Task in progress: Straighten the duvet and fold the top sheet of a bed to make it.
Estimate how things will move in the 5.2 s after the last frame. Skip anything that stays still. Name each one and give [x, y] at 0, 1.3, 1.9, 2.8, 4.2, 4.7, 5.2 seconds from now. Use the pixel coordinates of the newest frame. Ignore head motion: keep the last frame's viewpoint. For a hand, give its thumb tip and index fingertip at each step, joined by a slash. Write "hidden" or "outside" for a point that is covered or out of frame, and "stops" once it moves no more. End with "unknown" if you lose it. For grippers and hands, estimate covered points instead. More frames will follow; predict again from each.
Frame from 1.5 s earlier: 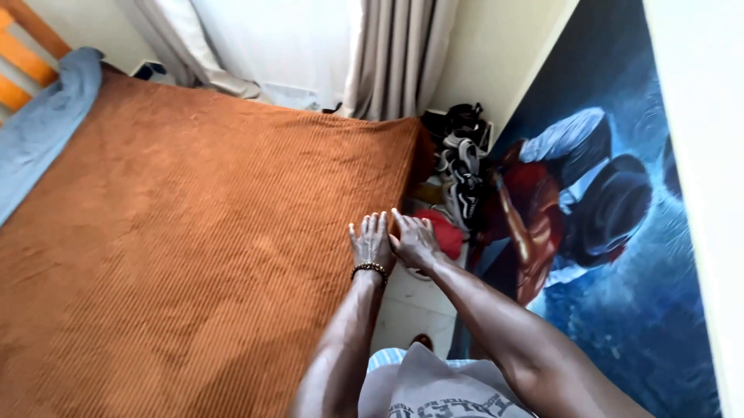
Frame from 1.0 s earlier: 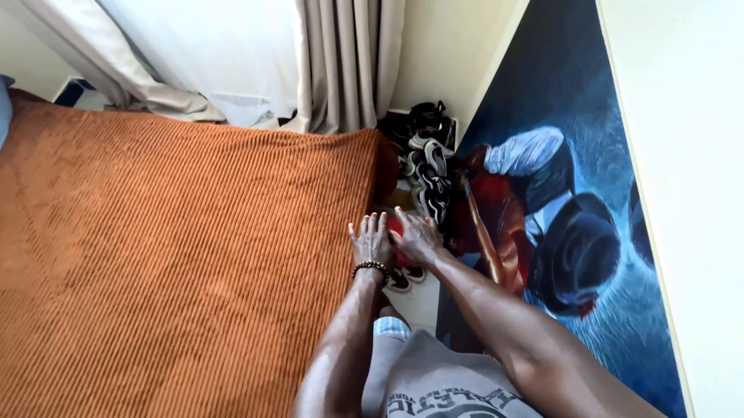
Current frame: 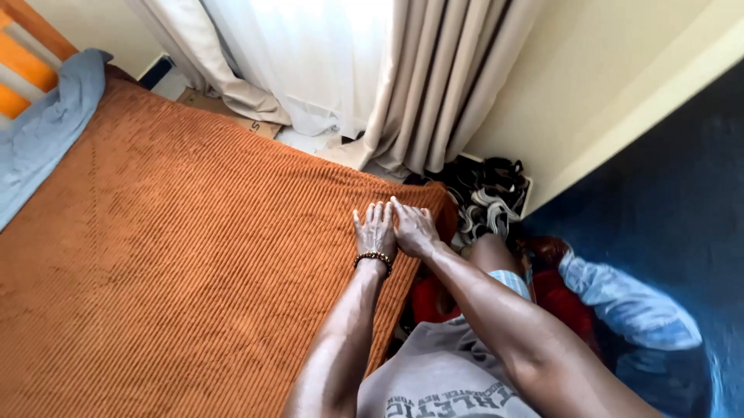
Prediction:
left hand: [391, 228]/[390, 204] [399, 65]/[388, 65] [361, 81]/[353, 80] [256, 66]/[242, 58] [160, 57]/[137, 58] [151, 68]/[144, 74] [119, 84]/[121, 97]
right hand: [394, 226]/[393, 196] [412, 69]/[387, 57] [375, 78]/[353, 70] [262, 63]/[236, 54] [149, 51]/[132, 49] [137, 67]/[134, 70] [142, 90]/[144, 96]

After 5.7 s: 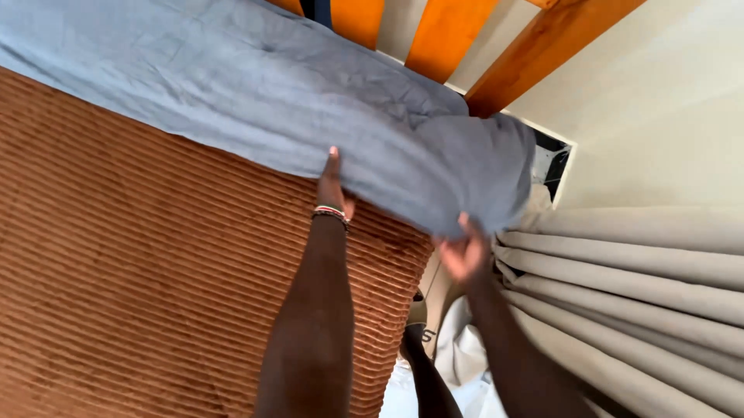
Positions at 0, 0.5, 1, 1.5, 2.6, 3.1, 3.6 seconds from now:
grey-blue top sheet: [279, 99] [281, 125] [310, 116] [284, 106] [300, 102] [250, 99] [252, 85]
left hand: [339, 143]/[352, 157] [364, 234]/[352, 236] [434, 212]/[427, 220] [436, 215]/[427, 221] [303, 116]/[280, 85] [345, 187]/[345, 177] [248, 110]/[226, 81]
right hand: [463, 212]/[458, 212] [459, 193]/[459, 206] [517, 103]/[523, 100] [454, 103]/[451, 99] [428, 142]/[459, 129] [270, 92]/[276, 59] [400, 114]/[428, 97]

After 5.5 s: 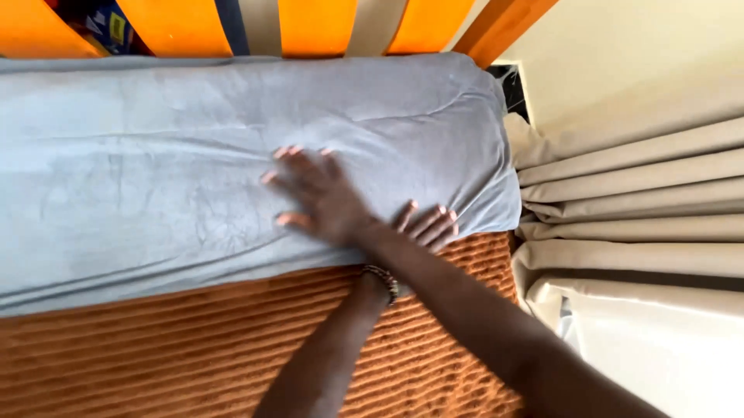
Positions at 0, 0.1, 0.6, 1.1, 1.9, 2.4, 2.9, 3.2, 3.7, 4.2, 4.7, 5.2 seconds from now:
grey-blue top sheet: [256, 168] [257, 170] [178, 167] [182, 168] [266, 158] [258, 168] [236, 162] [221, 171] [205, 175] stops
left hand: [438, 270]/[442, 229] [407, 278]/[414, 254] [305, 255]/[325, 234] [262, 150]/[253, 109] [306, 214]/[290, 171] [377, 164]/[350, 124] [444, 214]/[441, 175] [437, 215]/[424, 194] [486, 251]/[462, 216] outside outside outside
right hand: [283, 217]/[277, 171] [346, 182]/[354, 135] [480, 130]/[496, 139] [268, 141]/[259, 98] [386, 213]/[402, 168] [361, 148]/[364, 113] [476, 132]/[503, 115] [393, 169]/[389, 133] [455, 204]/[455, 156] outside outside unknown

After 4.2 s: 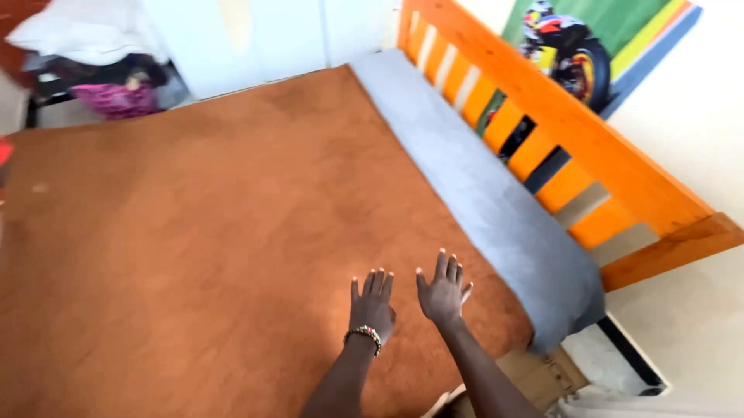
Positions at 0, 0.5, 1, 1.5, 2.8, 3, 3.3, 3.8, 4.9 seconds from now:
left hand: [391, 311]/[392, 277] outside/[198, 388] outside outside outside outside outside outside [33, 310]/[41, 313]
right hand: [420, 272]/[444, 253] [270, 343]/[298, 305] [134, 404]/[155, 353] outside outside outside outside outside [25, 342]/[23, 351]

